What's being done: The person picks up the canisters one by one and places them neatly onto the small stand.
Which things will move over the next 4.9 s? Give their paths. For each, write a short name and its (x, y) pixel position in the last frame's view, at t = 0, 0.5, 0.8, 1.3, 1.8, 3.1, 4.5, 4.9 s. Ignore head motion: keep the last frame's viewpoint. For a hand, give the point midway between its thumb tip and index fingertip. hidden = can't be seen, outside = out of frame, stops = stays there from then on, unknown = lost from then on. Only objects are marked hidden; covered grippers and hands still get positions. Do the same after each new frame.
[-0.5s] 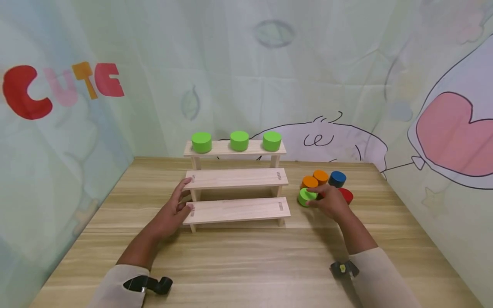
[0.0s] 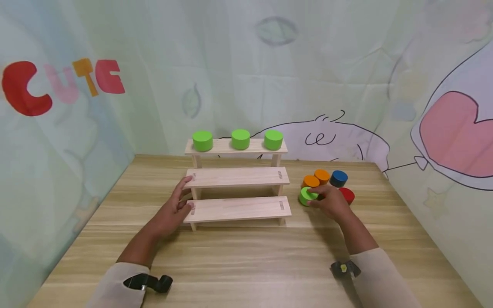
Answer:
green round canister: (307, 197) (307, 196) (306, 197) (308, 190) (312, 176) (279, 156) (202, 166) (202, 170)
right hand: (297, 196) (297, 196) (297, 196) (297, 189) (304, 174) (269, 157) (193, 167) (193, 169)

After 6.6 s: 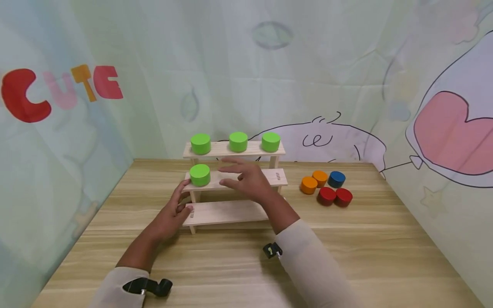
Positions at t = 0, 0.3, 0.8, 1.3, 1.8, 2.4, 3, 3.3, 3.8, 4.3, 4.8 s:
red round canister: (327, 196) (327, 196) (327, 196) (327, 196) (327, 196) (327, 196) (327, 196) (327, 195) (327, 195) (326, 188) (326, 175)
right hand: (211, 175) (229, 178) (251, 189) (286, 185) (304, 181) (311, 188) (312, 194) (312, 195) (312, 191) (315, 185) (316, 174)

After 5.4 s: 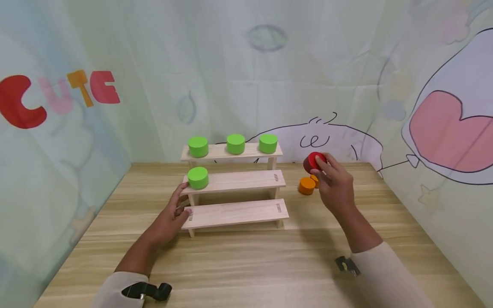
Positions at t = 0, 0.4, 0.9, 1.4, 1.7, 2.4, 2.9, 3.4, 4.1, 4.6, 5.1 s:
red round canister: (314, 163) (296, 144) (268, 144) (251, 149) (242, 163) (237, 174) stops
right hand: (303, 163) (285, 146) (256, 146) (240, 150) (230, 163) (225, 174) (224, 176) (225, 175) (245, 175) (271, 179) (292, 181)

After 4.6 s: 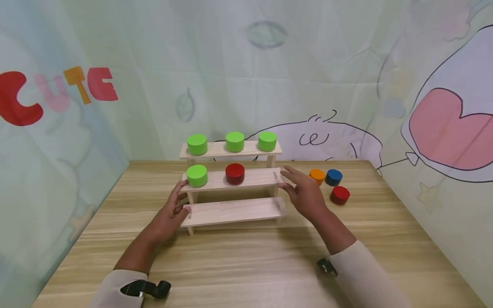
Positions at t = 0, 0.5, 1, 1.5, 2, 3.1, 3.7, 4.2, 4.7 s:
red round canister: (340, 195) (340, 195) (340, 195) (340, 195) (340, 195) (340, 194) (341, 188) (339, 177) (331, 174)
right hand: (270, 177) (291, 179) (314, 178) (322, 183) (326, 190) (326, 192) (326, 183) (325, 174) (316, 172)

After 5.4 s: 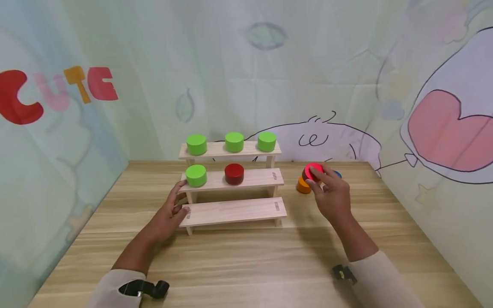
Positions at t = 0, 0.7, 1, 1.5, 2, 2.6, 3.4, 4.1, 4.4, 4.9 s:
red round canister: (313, 173) (287, 167) (278, 169) (269, 171) stops
right hand: (298, 173) (272, 166) (264, 167) (255, 169) (255, 169) (259, 167) (290, 156) (297, 173) (295, 178) (292, 185)

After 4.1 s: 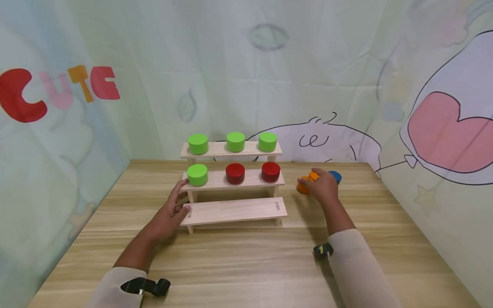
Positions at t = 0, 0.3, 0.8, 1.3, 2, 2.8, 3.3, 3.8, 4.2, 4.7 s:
orange round canister: (305, 185) (305, 185) (305, 184) (305, 184) (304, 185) (302, 188) (302, 186) (305, 174) (309, 163) (301, 152)
right hand: (297, 173) (295, 178) (292, 186) (291, 187) (292, 186) (291, 186) (292, 182) (296, 171) (300, 161) (293, 150)

